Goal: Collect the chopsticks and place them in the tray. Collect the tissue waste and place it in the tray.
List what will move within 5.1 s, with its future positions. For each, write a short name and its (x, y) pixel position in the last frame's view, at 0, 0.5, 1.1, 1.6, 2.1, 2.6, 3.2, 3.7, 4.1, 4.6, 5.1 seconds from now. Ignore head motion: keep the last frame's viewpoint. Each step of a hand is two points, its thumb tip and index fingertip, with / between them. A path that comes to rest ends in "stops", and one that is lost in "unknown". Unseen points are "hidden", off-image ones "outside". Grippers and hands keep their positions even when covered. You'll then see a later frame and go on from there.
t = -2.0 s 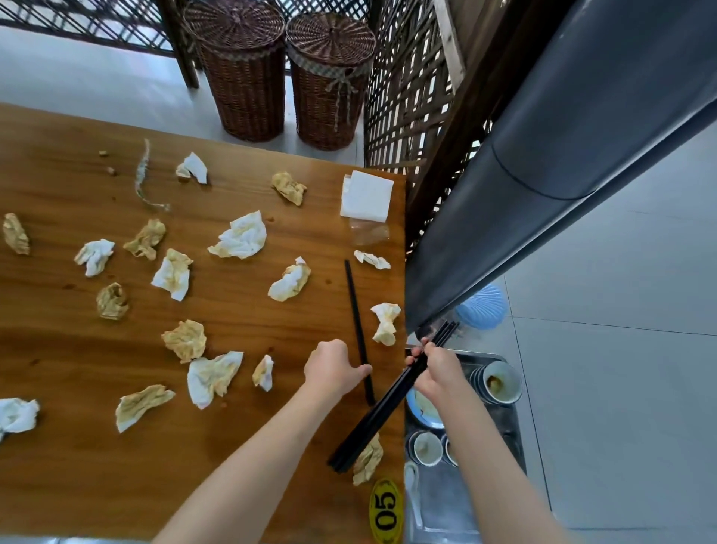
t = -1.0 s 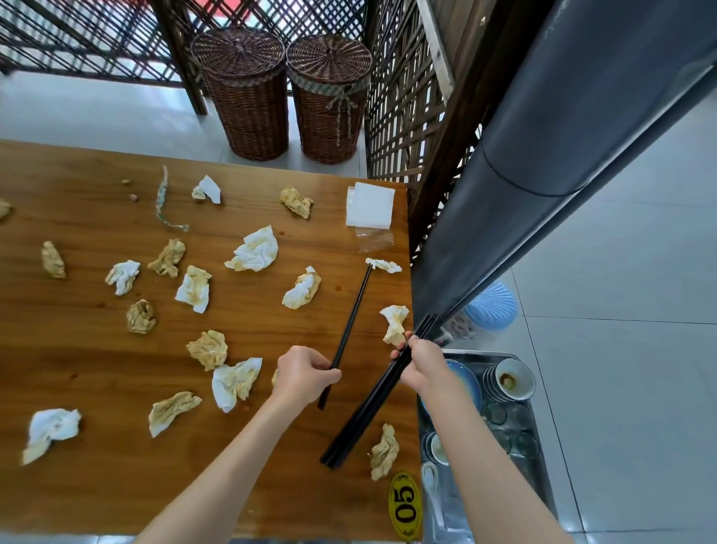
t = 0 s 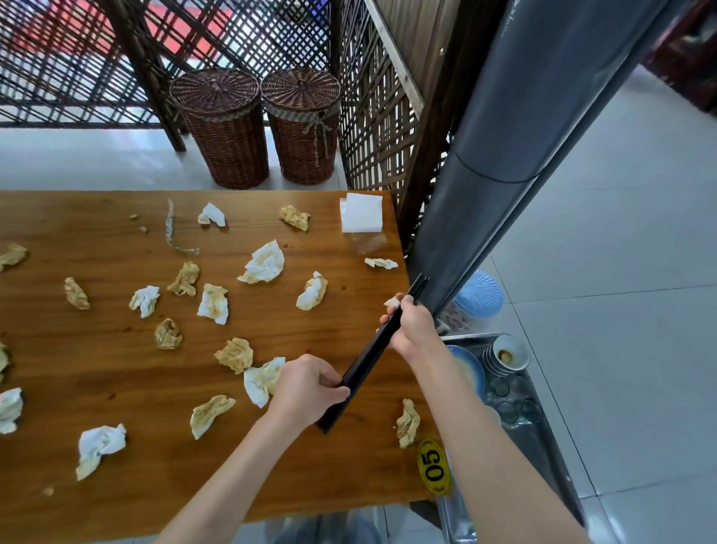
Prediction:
bundle of black chopsticks: (372, 353) (421, 377) (545, 417) (563, 450) (514, 480) (508, 511) (511, 528) (516, 521) (523, 529) stops
left hand: (348, 386)/(343, 381) (402, 399)/(395, 363) (534, 426)/(533, 438) (560, 472)/(532, 453) (500, 499)/(492, 499) (493, 517)/(485, 507) (492, 531)/(486, 510) (493, 523)/(487, 500) (525, 512)/(515, 483) outside/(561, 491) outside
right hand: (405, 299)/(393, 298) (460, 334)/(455, 334) (560, 370)/(562, 369) (561, 406)/(565, 408) (549, 452)/(568, 438) (539, 507)/(520, 495) (548, 519)/(530, 512) (543, 514)/(530, 500) (573, 500)/(562, 481) (637, 526)/(617, 470) outside/(546, 538)

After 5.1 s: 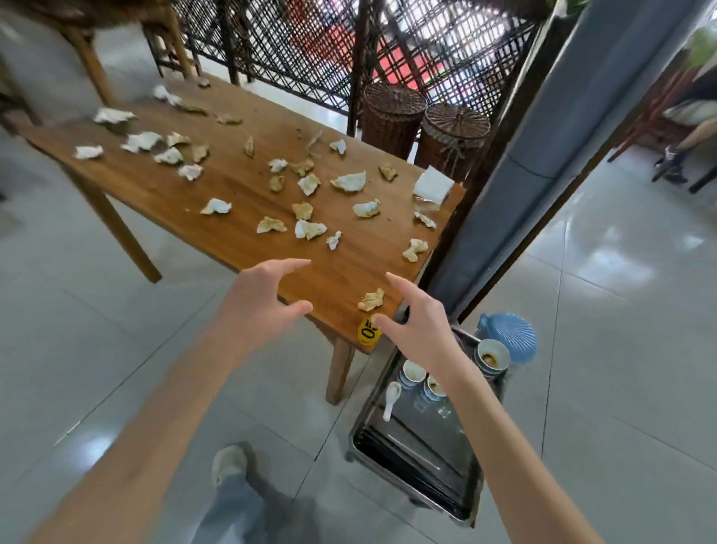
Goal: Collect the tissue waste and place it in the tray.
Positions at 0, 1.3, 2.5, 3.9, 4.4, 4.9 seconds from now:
small crumpled white tissue: (190, 172) (190, 172) (190, 172) (141, 221) (151, 231) (155, 242)
small white and yellow tissue: (177, 139) (177, 139) (168, 140) (155, 177) (159, 178) (170, 164)
wide white tissue: (141, 141) (141, 141) (144, 140) (138, 149) (143, 173) (143, 170)
oblong white tissue: (87, 151) (87, 151) (87, 151) (120, 150) (127, 170) (127, 169)
left hand: (315, 303)/(311, 253) (112, 98)/(113, 80) (141, 138)/(148, 137) (134, 151)/(141, 146) (138, 173)/(143, 167) (138, 170)/(142, 166)
right hand: (370, 313)/(387, 267) (146, 119)/(160, 96) (174, 147)/(173, 144) (148, 181)/(168, 181) (163, 188)/(162, 187) (175, 170)/(167, 174)

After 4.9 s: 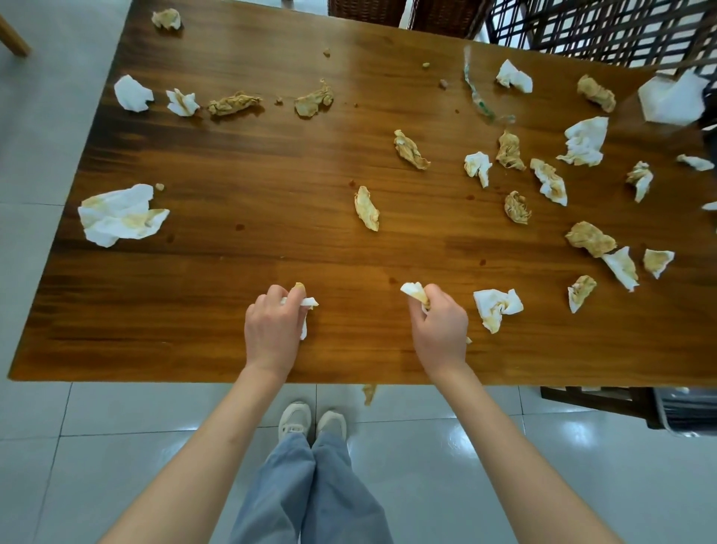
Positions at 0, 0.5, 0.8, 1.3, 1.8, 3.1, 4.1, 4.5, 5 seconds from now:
small white and yellow tissue: (414, 292) (504, 266) (496, 277) (478, 285) (460, 315) (482, 284) (237, 208) (155, 161) (147, 190)
wide white tissue: (307, 303) (319, 279) (376, 219) (381, 216) (392, 238) (332, 250) hidden hidden hidden
oblong white tissue: (304, 326) (321, 304) (381, 238) hidden hidden hidden hidden hidden hidden
large flat white stained tissue: (121, 214) (121, 214) (121, 214) (121, 214) (121, 214) (121, 214) (151, 223) (106, 152) (109, 150)
left hand: (302, 310)/(298, 297) (317, 284)/(311, 274) (373, 221)/(366, 213) (378, 225)/(373, 209) (389, 242)/(383, 233) (332, 253)/(325, 241) (149, 248)/(143, 215) (105, 149)/(96, 140) (110, 144)/(101, 135)
right hand: (411, 291)/(418, 311) (502, 268)/(501, 280) (494, 280)/(499, 287) (477, 295)/(483, 291) (449, 323)/(467, 327) (476, 291)/(484, 301) (240, 214)/(250, 229) (155, 166)/(169, 171) (152, 201)/(164, 194)

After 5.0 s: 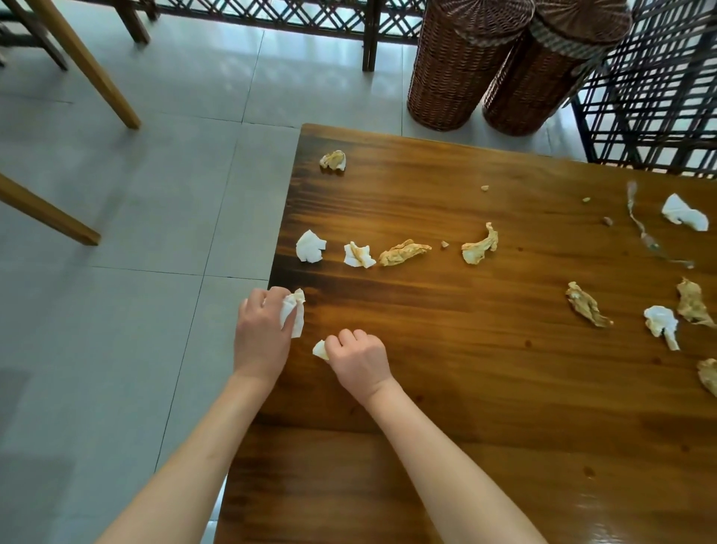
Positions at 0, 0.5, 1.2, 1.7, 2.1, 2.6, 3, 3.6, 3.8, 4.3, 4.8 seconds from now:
small white and yellow tissue: (322, 350) (392, 240) (428, 242) (441, 237) (436, 244) (436, 232) (483, 167) (462, 186) (472, 200) (545, 277) (569, 309)
large flat white stained tissue: (292, 312) (330, 240) (361, 238) (368, 247) (373, 254) (371, 232) (354, 155) (356, 180) (368, 203) (444, 252) (447, 267)
small white tissue with brown center: (358, 255) (358, 255) (355, 231) hidden hidden hidden hidden hidden hidden hidden hidden
rolled brown tissue: (404, 252) (394, 257) (421, 249) hidden hidden hidden hidden hidden hidden hidden hidden
small tan and white tissue ball: (333, 160) (333, 160) (333, 160) (333, 160) (333, 160) (333, 160) (337, 146) (338, 169) hidden hidden hidden
left hand: (295, 308)/(286, 297) (332, 237)/(325, 226) (362, 238)/(363, 214) (373, 259)/(369, 232) (372, 268)/(374, 247) (368, 244)/(373, 224) (356, 163)/(354, 139) (352, 178)/(352, 164) (368, 206)/(370, 188) (440, 262)/(446, 242) (441, 268)/(441, 250)
right hand: (322, 357)/(336, 352) (393, 248)/(406, 247) (425, 244)/(436, 253) (432, 239)/(446, 236) (435, 249)/(444, 249) (436, 235)/(445, 237) (483, 165)/(487, 174) (467, 188)/(468, 186) (476, 203)/(473, 210) (543, 281)/(541, 285) (568, 318)/(573, 298)

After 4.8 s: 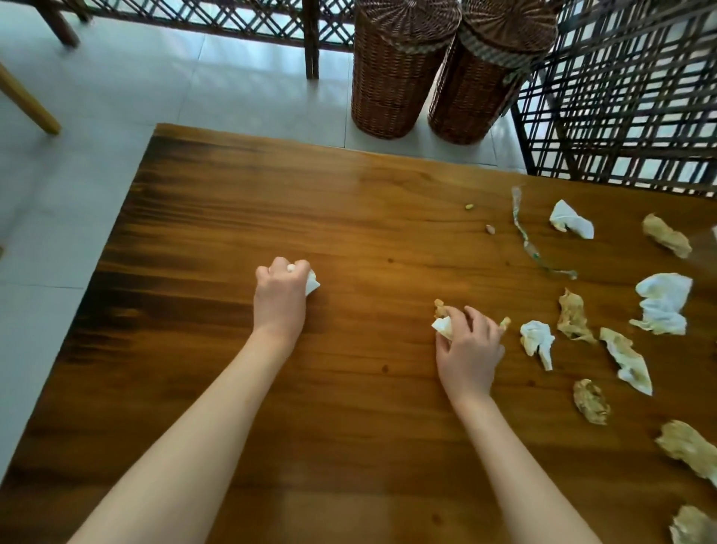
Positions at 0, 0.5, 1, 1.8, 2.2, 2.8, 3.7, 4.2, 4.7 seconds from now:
long twisted tan tissue: (470, 317) (440, 316) (424, 394) outside outside outside outside hidden hidden
small white and yellow tissue: (444, 326) (445, 325) (436, 420) outside outside outside outside hidden hidden
large flat white stained tissue: (310, 282) (254, 299) (282, 360) outside outside outside outside outside outside
left hand: (297, 284)/(300, 263) (247, 307)/(253, 286) (272, 380)/(286, 342) outside outside outside outside outside outside
right hand: (442, 337)/(449, 314) (446, 334)/(449, 322) (430, 427)/(434, 411) outside outside outside outside outside outside

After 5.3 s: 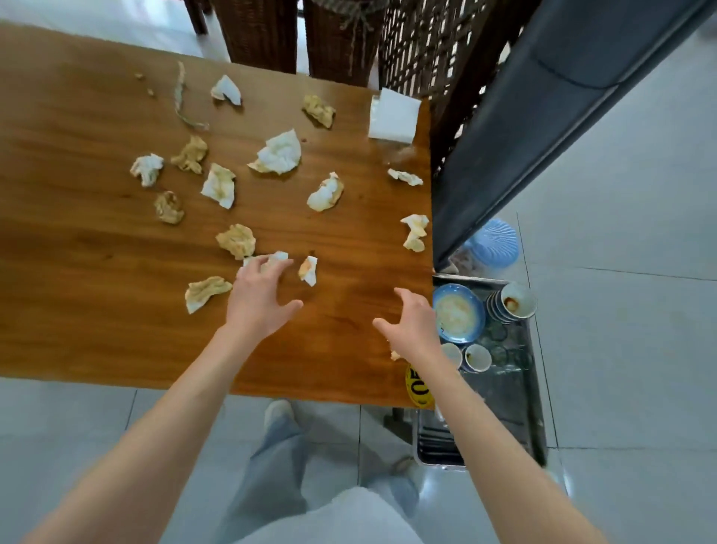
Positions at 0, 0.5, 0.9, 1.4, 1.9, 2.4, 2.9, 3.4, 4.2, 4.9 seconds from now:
crumpled beige tissue: (395, 356) (406, 317) (394, 284) hidden hidden hidden hidden hidden hidden hidden
bow-shaped white and yellow tissue: (414, 232) (414, 232) (414, 232) (407, 218) (393, 242) hidden hidden hidden hidden hidden
small twisted white tissue: (406, 176) (406, 176) (406, 176) (406, 176) (406, 176) (393, 174) (341, 160) hidden hidden hidden
oval white and yellow tissue: (326, 193) (326, 193) (326, 193) (326, 193) (326, 193) (336, 184) (272, 170) hidden hidden hidden
large white stained tissue: (277, 154) (277, 154) (277, 154) (277, 154) (277, 154) (277, 154) (277, 154) (284, 153) (259, 230) (229, 259)
small white and orange tissue: (308, 270) (308, 270) (308, 270) (322, 268) (318, 234) hidden hidden hidden hidden hidden
white tissue with yellow patch: (267, 261) (273, 273) (284, 252) hidden hidden hidden hidden hidden hidden hidden
crumpled tan tissue: (235, 240) (235, 240) (235, 240) (235, 240) (235, 240) (235, 240) (235, 240) (235, 240) (231, 233) (201, 262)
folded white and yellow tissue: (218, 185) (218, 185) (218, 185) (218, 185) (218, 185) (218, 185) (218, 185) (222, 174) (181, 203) (147, 158)
crumpled white tissue: (147, 169) (147, 169) (147, 169) (147, 169) (147, 169) (147, 169) (147, 169) (147, 169) (147, 169) (152, 184)
left hand: (302, 300)/(288, 257) (274, 290)/(279, 265) (278, 256)/(283, 245) (318, 275)/(320, 261) (317, 238)/(317, 227) (340, 195)/(337, 177) (272, 171)/(273, 156) (227, 192)/(227, 164) (190, 225)/(186, 192) (151, 176)/(154, 149)
right hand: (373, 316)/(397, 286) (394, 336)/(396, 310) (386, 292)/(387, 273) (409, 229)/(412, 204) (402, 215)/(394, 213) (389, 174)/(395, 161) (345, 159)/(338, 153) (266, 169)/(266, 159) (227, 257)/(228, 233) (180, 282)/(198, 262)

